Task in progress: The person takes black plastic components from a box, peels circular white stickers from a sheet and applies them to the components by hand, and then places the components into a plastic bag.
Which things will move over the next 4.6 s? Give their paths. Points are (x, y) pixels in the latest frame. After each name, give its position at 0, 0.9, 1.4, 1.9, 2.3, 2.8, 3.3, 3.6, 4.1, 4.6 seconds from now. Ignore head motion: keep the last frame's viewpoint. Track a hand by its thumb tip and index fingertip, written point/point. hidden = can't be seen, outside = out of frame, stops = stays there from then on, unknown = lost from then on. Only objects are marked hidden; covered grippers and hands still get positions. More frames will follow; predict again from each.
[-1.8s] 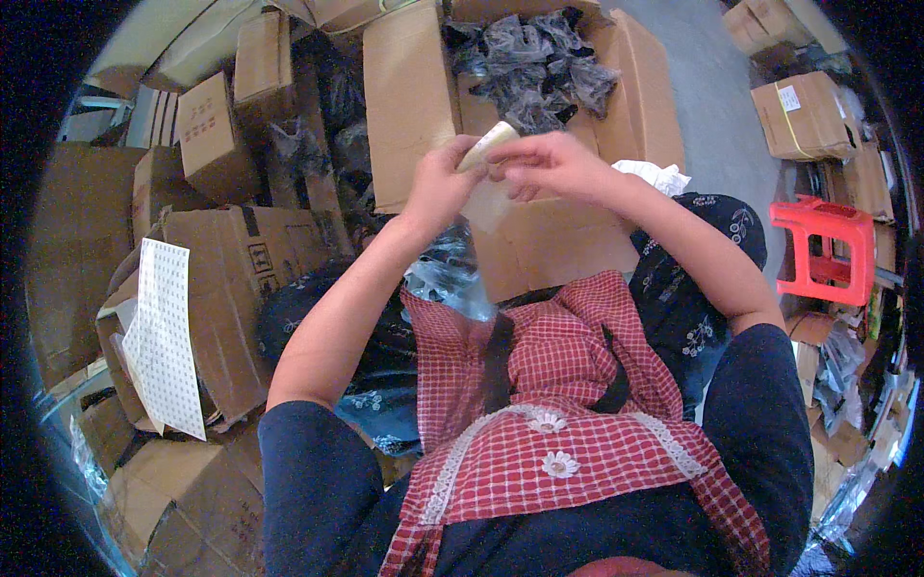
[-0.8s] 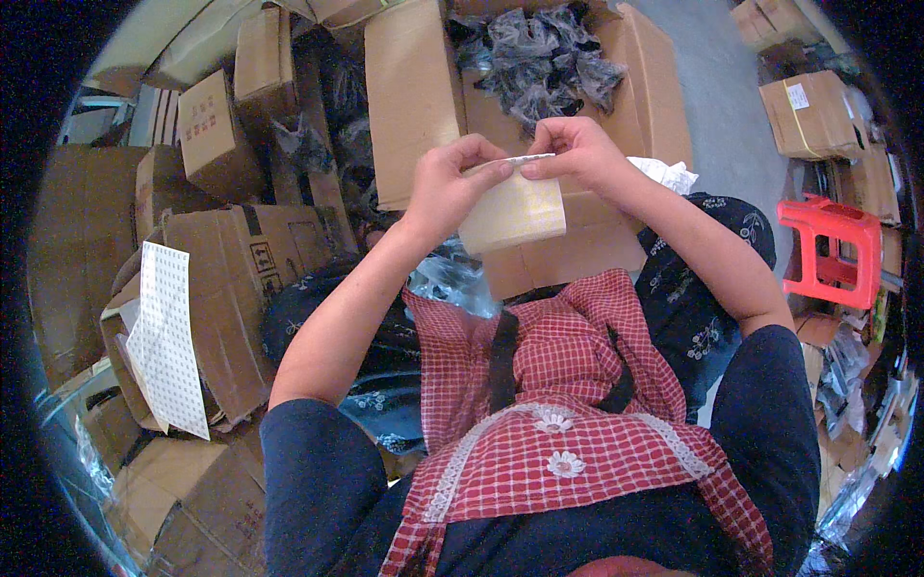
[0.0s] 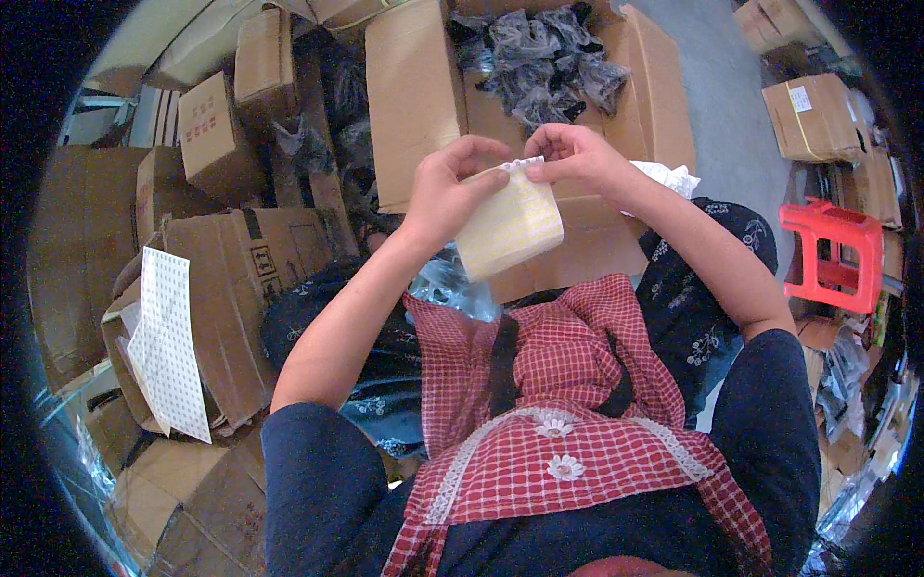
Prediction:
folded sticker sheet with yellow backing: (510, 224) (509, 228) (515, 231) (490, 219) (504, 228) stops
clear plastic bag: (544, 101) (544, 101) (544, 101) (544, 101) (544, 101) (544, 101) (533, 97) (540, 108) (568, 72) (473, 22)
left hand: (505, 178)/(506, 157) (506, 190)/(502, 163) (448, 161)/(448, 152) (482, 191)/(473, 188) (428, 160)/(425, 147) (441, 170)/(420, 137) (435, 169)/(416, 129) (424, 197)/(424, 170) (432, 209)/(429, 194) (455, 201)/(447, 149)
right hand: (530, 173)/(527, 159) (539, 190)/(538, 173) (552, 214)/(557, 206) (531, 197)/(538, 189) (540, 213)/(542, 205) (558, 178)/(553, 154) (529, 140)/(536, 123) (559, 128)/(549, 117) (581, 60)/(578, 60) (546, 135)/(556, 124)

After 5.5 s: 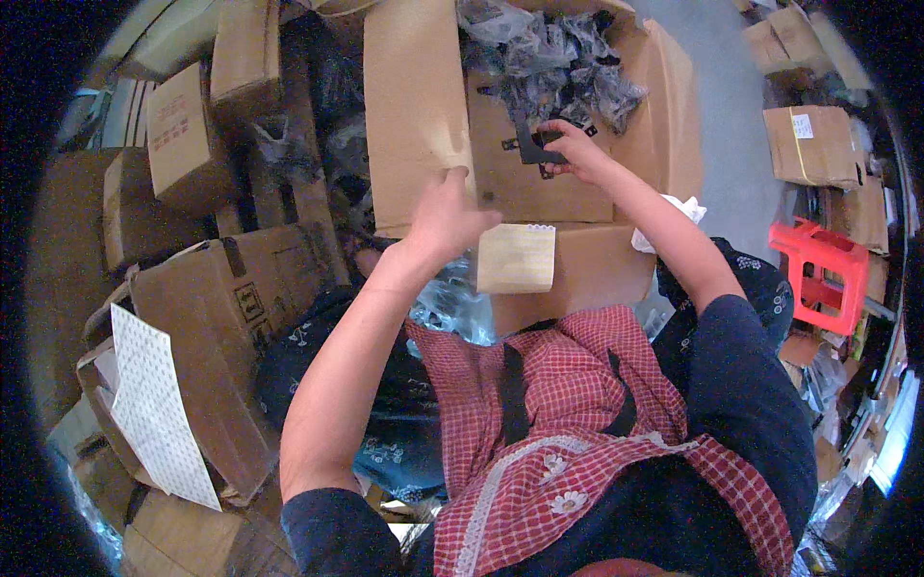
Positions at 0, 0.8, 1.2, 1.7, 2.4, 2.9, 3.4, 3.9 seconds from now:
black plastic bracket stack: (530, 140) (516, 187) (468, 186) (464, 207) (485, 208) (477, 193) (530, 145) (544, 149)
black plastic bracket: (560, 156) (560, 156) (560, 156) (553, 136) (507, 189) hidden hidden hidden
black plastic bracket: hidden hidden (522, 126) (522, 126) (522, 126) (535, 121) (662, 182) hidden
left hand: (485, 213)/(456, 165) (527, 158)/(534, 164) (485, 167)/(488, 167) (491, 203)/(487, 188) (515, 208)/(507, 186) (480, 199)/(507, 171) (564, 159)/(562, 135) (547, 170)/(582, 142)
right hand: (545, 146)/(537, 127) (574, 220)/(567, 149) (598, 72)/(590, 62) (565, 132)/(568, 135) (515, 187)/(513, 193) (557, 122)/(562, 122) (698, 170)/(691, 190) (693, 186)/(690, 193)

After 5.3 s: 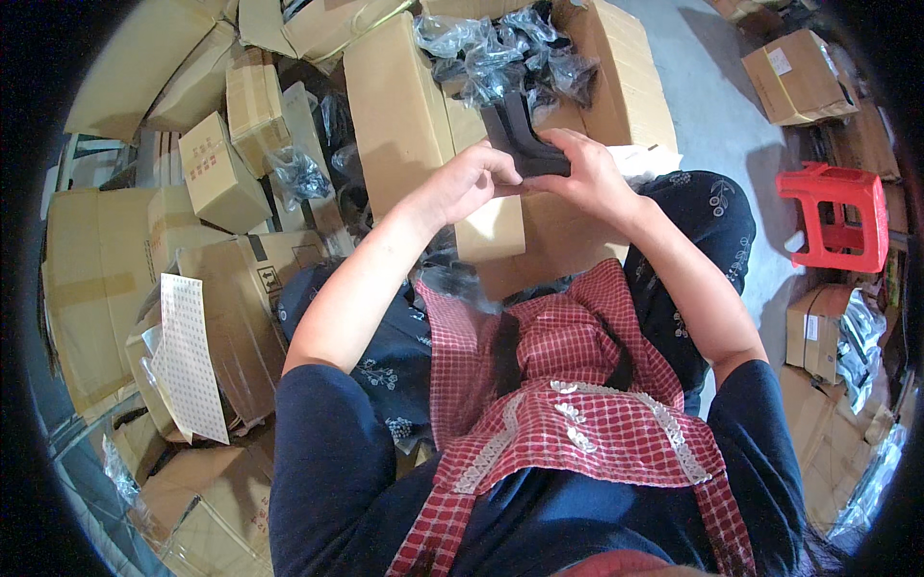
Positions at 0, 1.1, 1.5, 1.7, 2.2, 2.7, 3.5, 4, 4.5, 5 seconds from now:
black plastic bracket stack: (524, 144) (522, 151) (493, 162) (483, 169) (429, 132) (437, 141) (431, 143) (432, 155) (447, 177) (455, 183)
left hand: (511, 168)/(528, 159) (517, 173)/(538, 197) (505, 198)/(503, 209) (497, 198)/(506, 204) (448, 154)/(457, 160) (456, 159)/(464, 165) (451, 158)/(458, 165) (448, 163)/(460, 167) (469, 188)/(473, 189) (476, 200)/(480, 188)
right hand: (532, 184)/(542, 136) (576, 150)/(526, 148) (505, 181)/(502, 160) (502, 173)/(501, 170) (524, 177)/(525, 161) (511, 190)/(497, 182) (504, 201)/(496, 192) (497, 197)/(486, 187) (504, 198)/(493, 194) (503, 187)/(495, 185)

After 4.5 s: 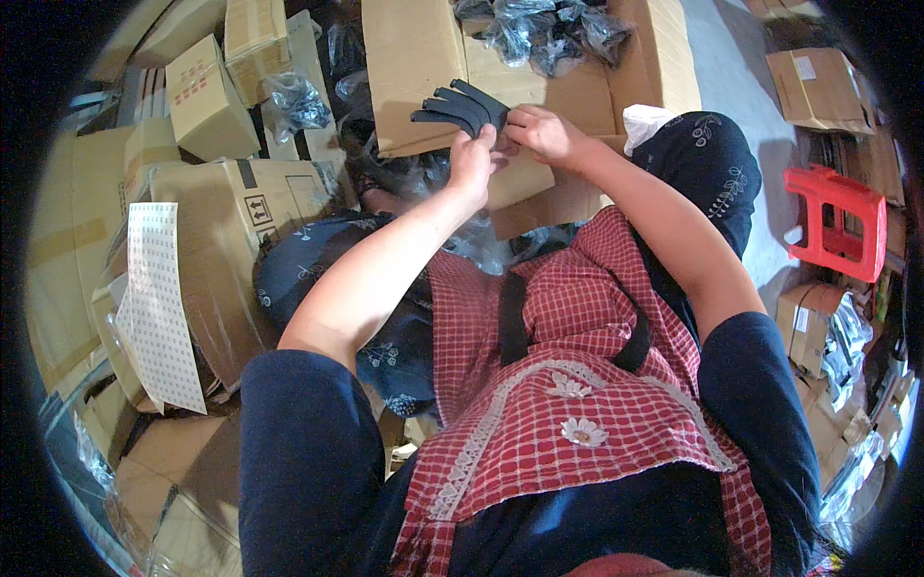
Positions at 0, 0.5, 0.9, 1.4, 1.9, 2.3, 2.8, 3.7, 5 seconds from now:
black plastic bracket stack: (468, 111) (475, 119) (483, 110) (494, 100) (505, 98) (503, 98) (488, 114) (480, 119) (515, 120)
left hand: (492, 125)/(495, 128) (497, 139)/(501, 128) (501, 134)/(506, 128) (513, 118)/(517, 121) (520, 118)/(519, 118) (523, 117)/(525, 118) (507, 132)/(510, 133) (498, 138)/(499, 136) (524, 151)/(528, 146)
right hand: (525, 142)/(514, 135) (528, 129)/(519, 126) (533, 115)/(528, 109) (534, 102)/(535, 95) (535, 93)/(536, 80) (535, 95)/(532, 81) (557, 110)/(557, 102) (544, 158)/(539, 147) (527, 117)/(541, 109)

